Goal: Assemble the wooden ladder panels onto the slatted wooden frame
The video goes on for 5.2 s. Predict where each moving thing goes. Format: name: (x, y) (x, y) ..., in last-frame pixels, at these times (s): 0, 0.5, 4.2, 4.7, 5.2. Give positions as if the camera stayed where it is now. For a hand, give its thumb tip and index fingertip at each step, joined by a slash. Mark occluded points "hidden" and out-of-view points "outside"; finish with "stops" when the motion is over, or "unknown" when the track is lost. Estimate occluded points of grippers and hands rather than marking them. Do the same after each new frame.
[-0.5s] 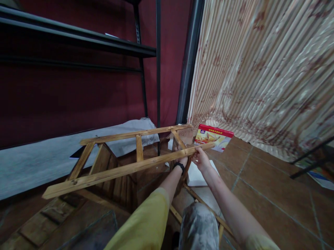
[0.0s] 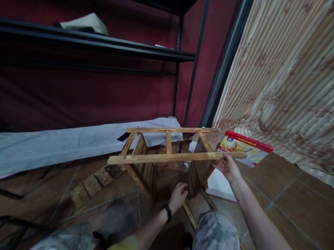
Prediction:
slatted wooden shelf: (98, 183) (98, 183) (86, 175) (80, 223) (132, 236)
slatted wooden shelf: (144, 169) (145, 169) (136, 167) stops
left hand: (186, 192)/(189, 187) (144, 179)/(143, 174) (66, 181)/(61, 186) (31, 239)/(24, 241) outside

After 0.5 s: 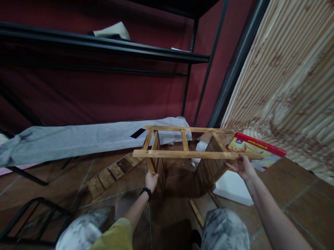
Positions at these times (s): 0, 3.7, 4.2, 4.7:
slatted wooden shelf: (114, 174) (107, 167) (108, 205) (152, 219)
slatted wooden shelf: (158, 164) (150, 162) stops
left hand: (158, 172)/(157, 168) (93, 170)/(89, 174) (81, 211)/(75, 211) outside

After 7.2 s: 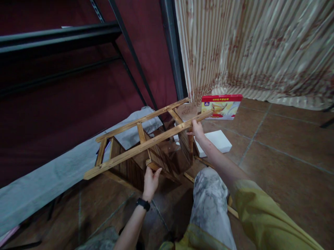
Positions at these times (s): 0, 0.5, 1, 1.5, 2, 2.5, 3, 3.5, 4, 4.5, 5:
slatted wooden shelf: (163, 163) (159, 158) (156, 159) (156, 158) (155, 156) (153, 156) (157, 151) (157, 149) stops
left hand: (159, 168)/(155, 164) (163, 167)/(159, 160) (161, 169)/(157, 162) (161, 168)/(157, 162) (162, 168)/(158, 165) (158, 169)/(155, 165) (161, 158)/(158, 153) (161, 156)/(158, 151) (162, 152)/(158, 147) stops

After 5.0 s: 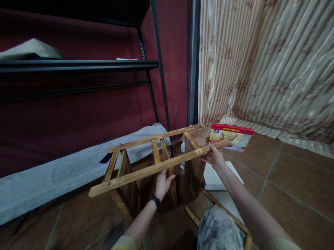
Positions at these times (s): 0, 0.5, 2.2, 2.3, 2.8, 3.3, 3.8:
wooden ladder panel: (157, 152) (157, 151) (161, 151) stops
slatted wooden shelf: (170, 170) (170, 170) (173, 172) (173, 172) (174, 173) (177, 170) (177, 170)
left hand: (174, 175)/(171, 169) (174, 177)/(171, 169) (174, 179)/(174, 171) (175, 178)/(174, 169) (177, 178)/(175, 168) (182, 176)/(179, 166) (181, 175)/(178, 167)
right hand: (210, 146)/(209, 147) (210, 147)/(209, 149) (216, 146)/(213, 148) stops

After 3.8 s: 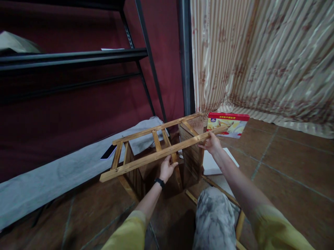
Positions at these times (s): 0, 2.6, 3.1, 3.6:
left hand: (177, 163)/(175, 156) (172, 170)/(169, 160) (174, 168)/(171, 160) (171, 169)/(171, 161)

